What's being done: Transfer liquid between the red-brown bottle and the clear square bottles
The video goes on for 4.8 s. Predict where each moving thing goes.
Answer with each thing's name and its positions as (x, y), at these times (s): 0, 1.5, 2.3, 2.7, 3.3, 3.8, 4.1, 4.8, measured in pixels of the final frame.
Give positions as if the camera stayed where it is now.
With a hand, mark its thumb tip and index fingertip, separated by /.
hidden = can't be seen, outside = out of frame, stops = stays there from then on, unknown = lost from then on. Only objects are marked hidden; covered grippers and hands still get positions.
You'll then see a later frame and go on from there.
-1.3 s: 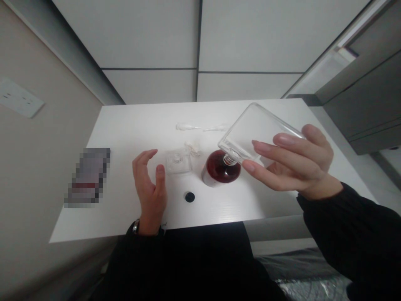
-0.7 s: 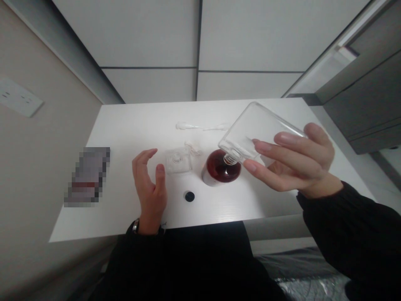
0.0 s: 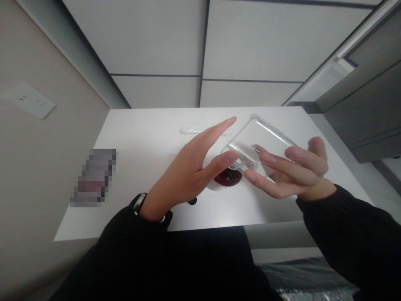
clear square bottle: (262, 150) (258, 148) (255, 153) (254, 154) (254, 153) (254, 151) (253, 154) (254, 155)
left hand: (249, 155)/(242, 126) (233, 173)/(230, 123) (234, 182)/(228, 122) (234, 186)/(227, 122) (235, 184)/(225, 120) (234, 182)/(225, 118) (234, 188)/(227, 120) (234, 191)/(227, 123)
right hand: (240, 165)/(240, 179) (254, 181)/(280, 135) (255, 183)/(277, 143) (256, 186)/(275, 145) (258, 184)/(276, 148) (248, 183)/(298, 142) (249, 183)/(288, 152) (252, 184)/(287, 157)

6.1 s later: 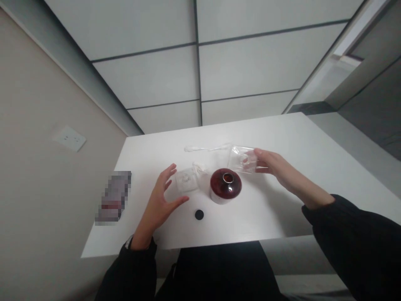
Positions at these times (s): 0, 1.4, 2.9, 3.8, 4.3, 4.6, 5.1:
clear square bottle: (243, 160) (221, 163) (220, 166) stops
clear square bottle: (187, 180) (198, 167) (194, 167) stops
white pump with tube: (194, 149) (194, 149) (173, 155) (179, 148) (182, 152) stops
white pump with tube: (224, 147) (224, 147) (235, 149) (221, 161) stops
crumpled white tissue: (200, 171) (200, 171) (200, 171) (200, 171) (200, 171) (203, 154) (221, 134)
left hand: (188, 195)/(175, 166) (200, 176)/(198, 155) (184, 156)/(177, 152) (191, 150)/(186, 147) (196, 154)/(187, 151) (197, 155)/(200, 147) (189, 155)/(188, 150)
right hand: (251, 147)/(243, 158) (230, 174)/(224, 154) (232, 153)/(224, 152) (261, 172)/(258, 168) (219, 136)/(214, 135) (205, 161)/(195, 159) (225, 141)/(221, 143)

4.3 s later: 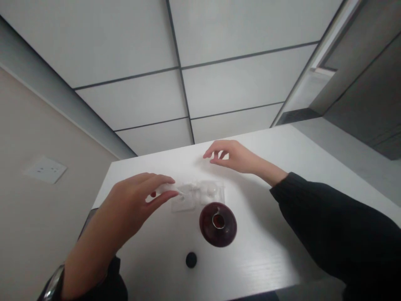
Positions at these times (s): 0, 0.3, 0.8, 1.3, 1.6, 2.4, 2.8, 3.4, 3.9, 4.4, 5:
clear square bottle: (184, 199) (184, 199) (184, 199) (184, 199) (184, 199) (184, 199) (174, 202) (185, 200) (187, 198) (186, 199) (186, 195)
white pump with tube: (164, 189) (165, 188) (167, 187) (162, 185) (164, 184) (168, 188) (174, 196) (178, 196) (178, 194) (177, 191) (183, 189)
crumpled white tissue: (197, 186) (194, 181) (212, 157) (206, 165) (223, 168) (226, 164) hidden hidden hidden hidden (226, 162)
left hand: (180, 194)/(172, 185) (182, 192)/(186, 179) (173, 192)/(172, 183) (165, 192)/(169, 176) (170, 188)/(172, 172) (176, 189)/(176, 177) (187, 214)/(161, 172) (193, 211)/(183, 189) (194, 210)/(184, 186) (191, 208)/(183, 185) (191, 208)/(183, 185)
right hand: (209, 160)/(204, 159) (197, 186)/(187, 185) (217, 162)/(214, 164) (214, 168)/(211, 173) (230, 172)/(227, 178) (229, 168)/(231, 170) (184, 199)/(167, 187) (183, 197)/(185, 190) (180, 188)/(178, 186) (185, 188)/(178, 194) (216, 197)/(205, 184)

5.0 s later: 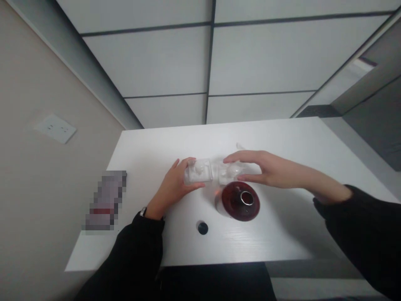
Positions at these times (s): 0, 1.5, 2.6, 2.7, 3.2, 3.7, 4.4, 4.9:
black bottle cap: (202, 227) (246, 201) (248, 199) (248, 198) (244, 197) (242, 198) (245, 200) (249, 202)
left hand: (203, 185)/(197, 162) (245, 206)/(261, 198) (250, 207)/(244, 182) (259, 211)/(248, 189) (246, 204)/(253, 193) (241, 203)/(254, 200) (261, 210)/(254, 197) (261, 215)/(256, 202)
right hand: (236, 177)/(224, 164) (230, 178)/(231, 162) (229, 181)/(224, 166) (230, 179)/(225, 168) (229, 179)/(221, 167) (227, 179)/(221, 167) (231, 180)/(222, 168) (230, 178)/(226, 169)

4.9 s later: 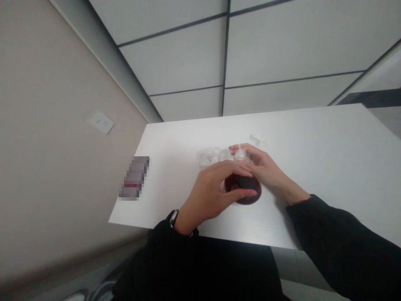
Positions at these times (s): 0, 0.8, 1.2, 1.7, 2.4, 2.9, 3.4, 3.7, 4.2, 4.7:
clear square bottle: (210, 157) (206, 157) (216, 151) stops
left hand: (257, 194)/(253, 181) (208, 170)/(201, 142) (216, 172)/(210, 134) (219, 148)/(218, 144) (219, 148)/(220, 144) (229, 163)/(225, 142) (224, 150)/(222, 145) (213, 148)/(214, 132) (209, 181)/(208, 140) (244, 203)/(230, 161)
right hand: (235, 164)/(233, 156) (234, 157)/(234, 150) (245, 150)/(238, 142) (244, 152)/(236, 136) (234, 163)/(239, 136) (233, 165)/(236, 141) (232, 168)/(237, 134) (265, 139)/(252, 124) (259, 141)/(255, 139) (272, 140)/(266, 140)

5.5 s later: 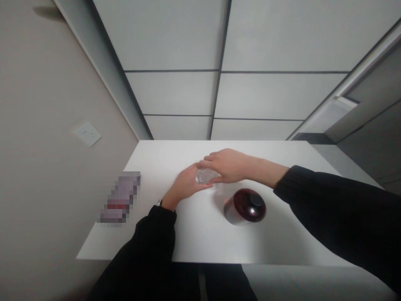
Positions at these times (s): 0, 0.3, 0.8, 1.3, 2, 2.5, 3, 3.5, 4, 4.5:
white pump with tube: (204, 171) (203, 169) (202, 170) (203, 170) (218, 162) (232, 141) (222, 160) (219, 159) (214, 158) hidden
left hand: (212, 185)/(207, 168) (212, 185)/(206, 168) (211, 185)/(205, 172) (212, 187)/(207, 175) (210, 189)/(208, 168) (207, 193)/(206, 172) (213, 193)/(207, 166) (232, 183)/(229, 165) (232, 188)/(229, 164) (231, 191)/(225, 147)
right hand: (209, 176)/(202, 169) (207, 176)/(202, 165) (212, 175)/(200, 174) (212, 175)/(203, 178) (220, 168)/(210, 166) (232, 145)/(226, 140) (224, 165)/(215, 157) (228, 174)/(228, 165) (236, 180)/(227, 167) (233, 178)/(229, 168)

